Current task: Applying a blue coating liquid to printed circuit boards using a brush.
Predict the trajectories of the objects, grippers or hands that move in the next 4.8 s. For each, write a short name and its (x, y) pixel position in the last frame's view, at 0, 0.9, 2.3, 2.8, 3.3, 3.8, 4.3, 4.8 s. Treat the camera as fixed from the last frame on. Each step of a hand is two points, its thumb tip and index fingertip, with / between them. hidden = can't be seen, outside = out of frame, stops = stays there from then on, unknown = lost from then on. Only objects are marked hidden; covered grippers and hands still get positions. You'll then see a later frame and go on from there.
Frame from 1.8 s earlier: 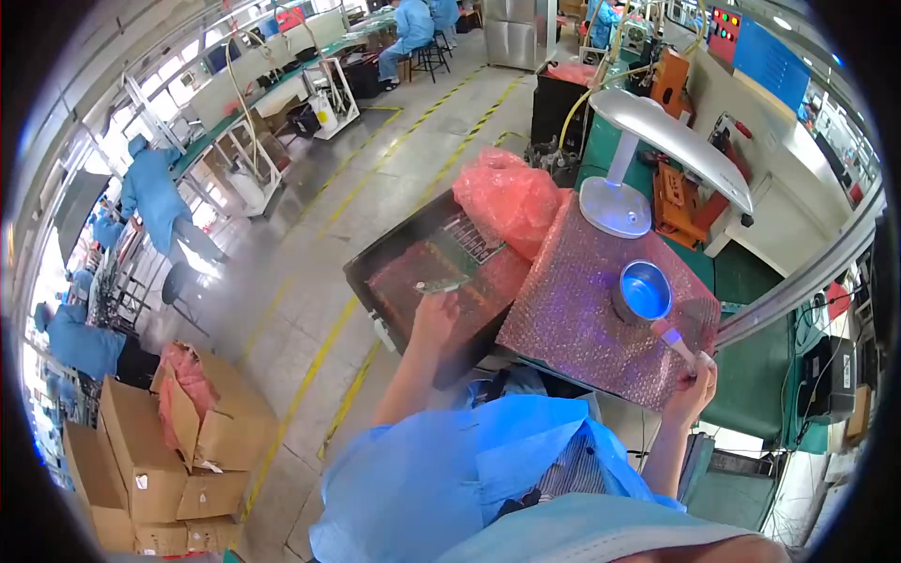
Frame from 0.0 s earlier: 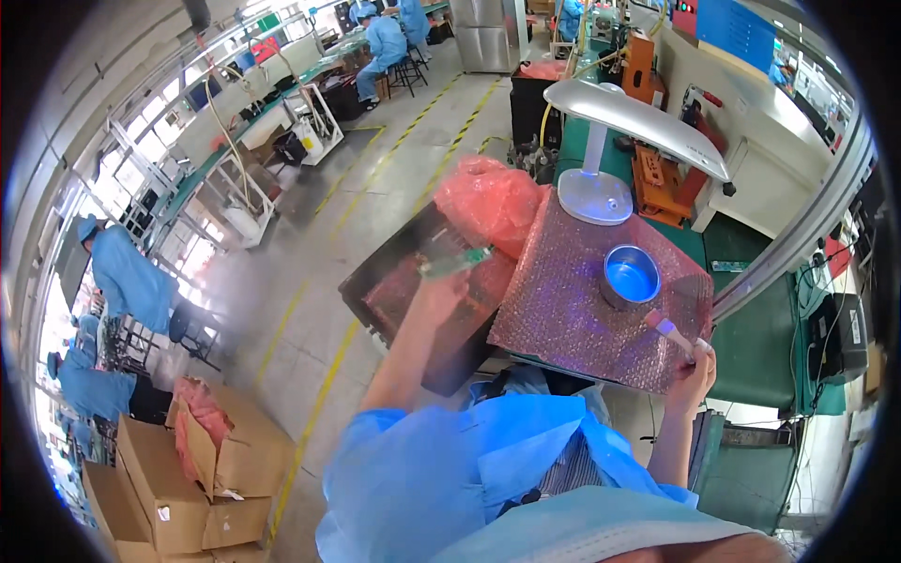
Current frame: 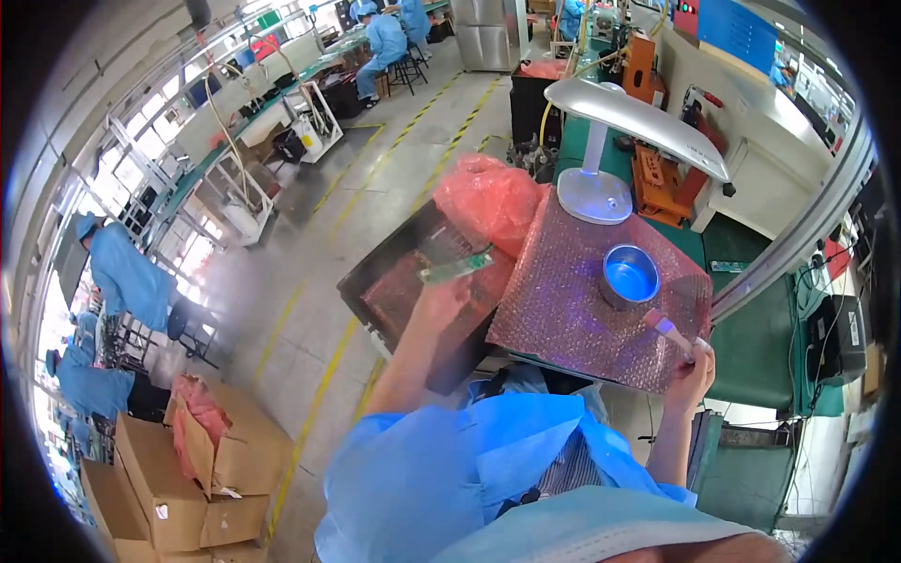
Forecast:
narrow green circuit board: (456, 267) (452, 263) (451, 273) (451, 276) (447, 272) (428, 180) (449, 103) (486, 89)
left hand: (448, 272)/(456, 265) (445, 268)/(454, 260) (445, 280)/(455, 276) (443, 281)/(453, 277) (441, 275)/(451, 269) (422, 188)/(407, 128) (442, 78)/(465, 30) (505, 20)/(520, 28)

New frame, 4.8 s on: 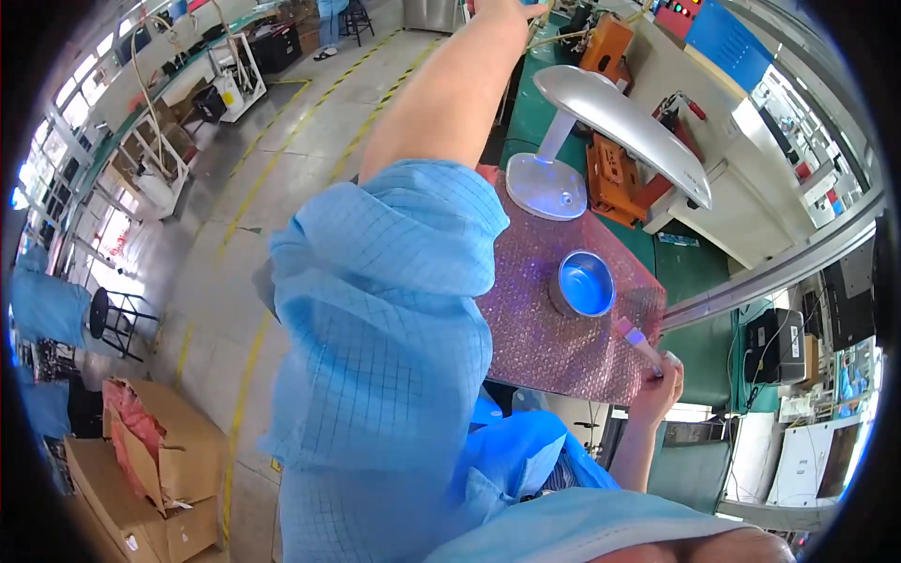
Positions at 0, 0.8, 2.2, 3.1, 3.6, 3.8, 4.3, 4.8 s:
wooden-handled paintbrush: (645, 348) (637, 340) (612, 299) (638, 310) (631, 300) (583, 288) (552, 305) (553, 309)
narrow green circuit board: (447, 56) (504, 44) (425, 259) (468, 287) (495, 273) (507, 277) (499, 273) (506, 286)
left hand: outside (523, 81)/(517, 75) (398, 256)/(419, 239) (457, 279)/(469, 272) (484, 261)/(498, 263) (493, 260)/(513, 270) (506, 274)/(516, 274) (504, 281)/(511, 280)
right hand: (669, 361)/(667, 356) (665, 355)/(662, 350) (632, 299)/(626, 295) (663, 308)/(659, 303) (658, 311)/(654, 300) (610, 313)/(606, 292) (560, 321)/(557, 305) (573, 330)/(570, 315)

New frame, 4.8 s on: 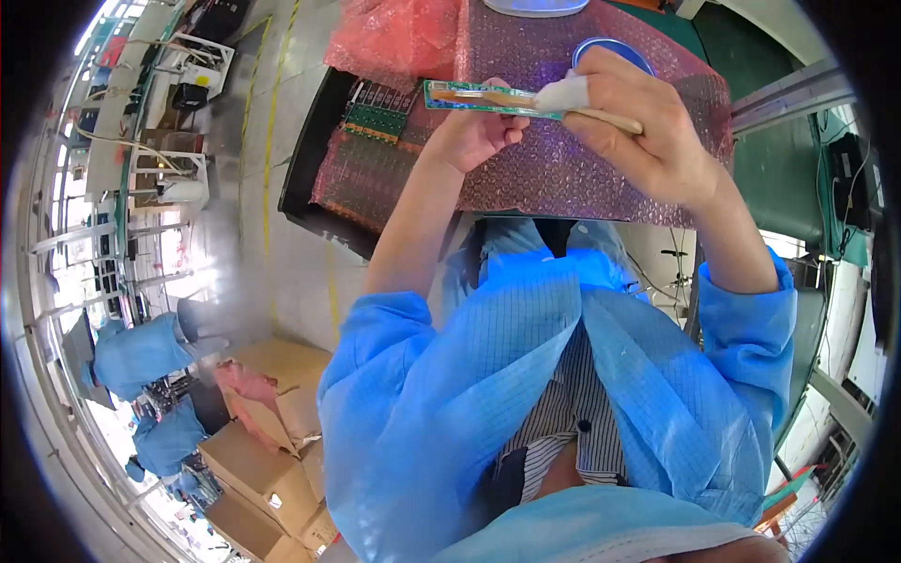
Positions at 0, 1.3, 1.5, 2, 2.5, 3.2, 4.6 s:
wooden-handled paintbrush: (532, 103) (585, 96) (555, 107) (597, 85) (557, 99) (558, 95) (577, 96)
narrow green circuit board: (500, 100) (502, 110) (499, 108) (469, 94) (481, 83) (473, 93) (466, 115)
left hand: (492, 94)/(506, 91) (487, 95)/(511, 92) (481, 92)/(505, 92) (461, 86)/(484, 80) (462, 77)/(465, 80) (462, 82)/(469, 89) (467, 109)/(447, 110)
right hand: (577, 128)/(563, 105) (610, 103)/(591, 85) (600, 122)/(584, 105) (616, 94)/(597, 80) (604, 95)/(579, 84) (592, 103)/(572, 90) (615, 90)/(595, 80)

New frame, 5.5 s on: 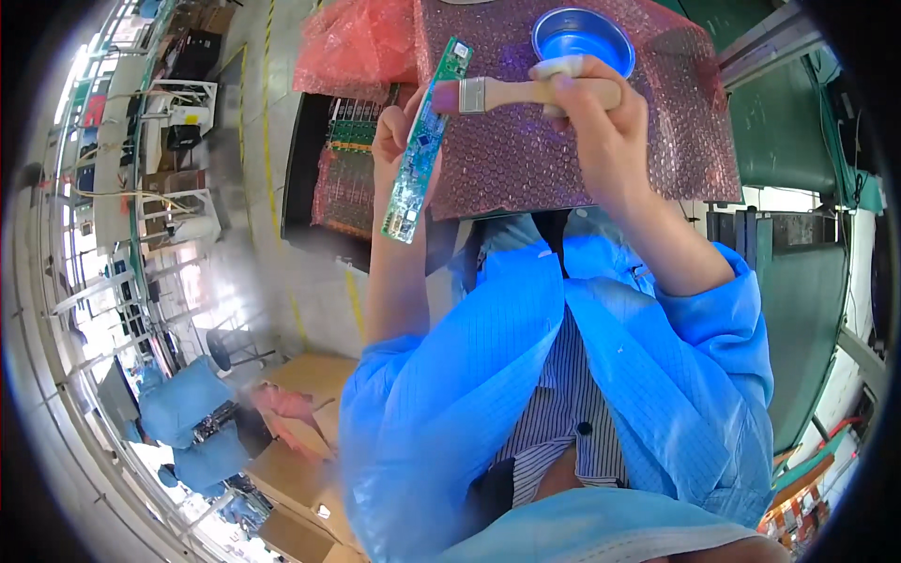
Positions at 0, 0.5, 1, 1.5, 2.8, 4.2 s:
wooden-handled paintbrush: (521, 93) (530, 84) (550, 60) (511, 97) (538, 106) (509, 134)
narrow green circuit board: (427, 138) (426, 147) (421, 148) (417, 152) (409, 156) (453, 127)
left hand: (420, 139)/(401, 141) (423, 148)/(402, 151) (418, 155)/(399, 157) (408, 151)/(396, 163) (400, 155)/(390, 167) (428, 128)/(439, 115)
right hand: (568, 74)/(547, 68) (573, 70)/(555, 62) (585, 63)/(567, 53) (542, 114)/(536, 101) (561, 110)/(545, 102) (565, 101)/(539, 88)

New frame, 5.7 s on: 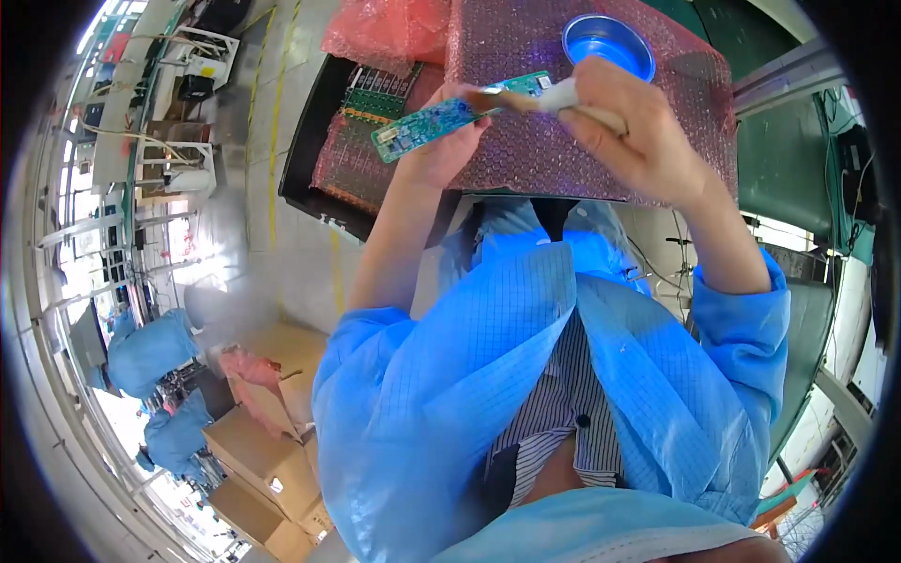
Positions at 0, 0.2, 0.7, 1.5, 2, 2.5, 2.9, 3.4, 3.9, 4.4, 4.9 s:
wooden-handled paintbrush: (538, 104) (573, 88) (608, 95) (804, 298) (797, 308) (797, 303) (801, 299) (803, 294) (805, 279) (793, 233) (735, 130)
narrow green circuit board: (459, 111) (456, 109) (456, 96) (784, 170) (768, 142) (774, 156) (771, 155) (767, 145) (759, 131) (764, 113) (764, 113)
left hand: (438, 114)/(459, 97) (435, 104)/(456, 99) (437, 84)/(442, 91) (790, 169)/(788, 146) (759, 140)/(766, 130) (753, 145)/(762, 141) (758, 151)/(777, 152) (767, 154)/(773, 152) (756, 151)/(753, 145) (505, 90)/(506, 88) (391, 124)/(386, 119)
right hand: (572, 116)/(557, 99) (601, 103)/(584, 87) (639, 98)/(623, 92) (808, 337)/(810, 325) (798, 347)/(801, 335) (801, 342)/(804, 329) (805, 338)/(808, 327) (809, 333)/(812, 320) (814, 318)/(815, 303) (811, 276)/(810, 261) (778, 166)/(770, 150)

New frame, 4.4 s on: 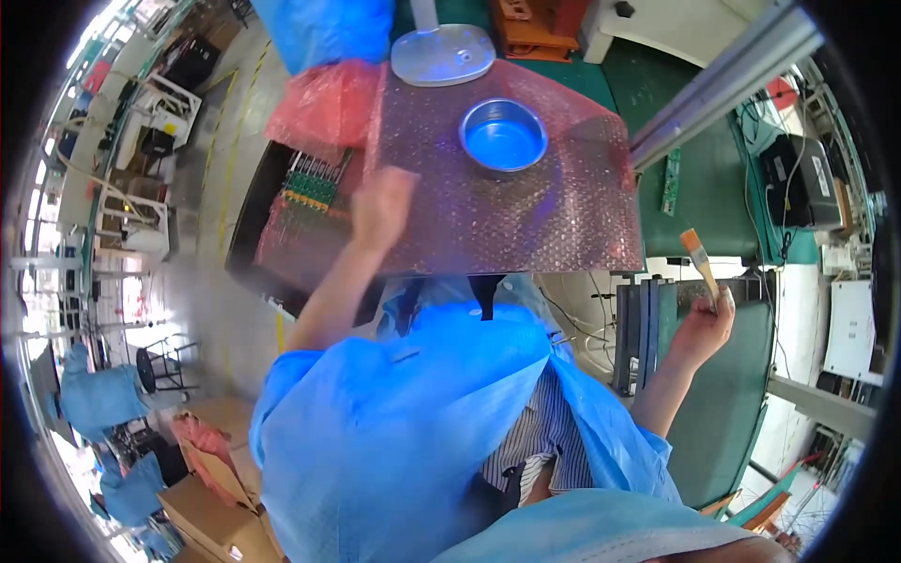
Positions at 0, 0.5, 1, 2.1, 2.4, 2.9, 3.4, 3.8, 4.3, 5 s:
wooden-handled paintbrush: (703, 266) (625, 186) (652, 164) (626, 163) (625, 166) (621, 165) (582, 77) (551, 129) (551, 150) (545, 149)
wide green circuit board panel: (314, 180) (314, 180) (314, 180) hidden hidden hidden (326, 191) (327, 214) (265, 258) hidden
left hand: (410, 182)/(411, 179) (325, 208)/(321, 203) (344, 172)/(333, 163) (325, 179)/(339, 159) (329, 177)/(342, 160) (334, 167)/(342, 161) (318, 178)/(334, 158) (318, 208)/(326, 178) (260, 252)/(273, 234) unknown
right hand: (728, 300)/(725, 286) (668, 210)/(661, 196) (690, 185)/(685, 178) (669, 182)/(657, 183) (666, 180)/(660, 171) (661, 180)/(654, 173) (621, 91)/(614, 85) (588, 131)/(581, 127) (590, 156)/(582, 151) (562, 141)/(557, 141)

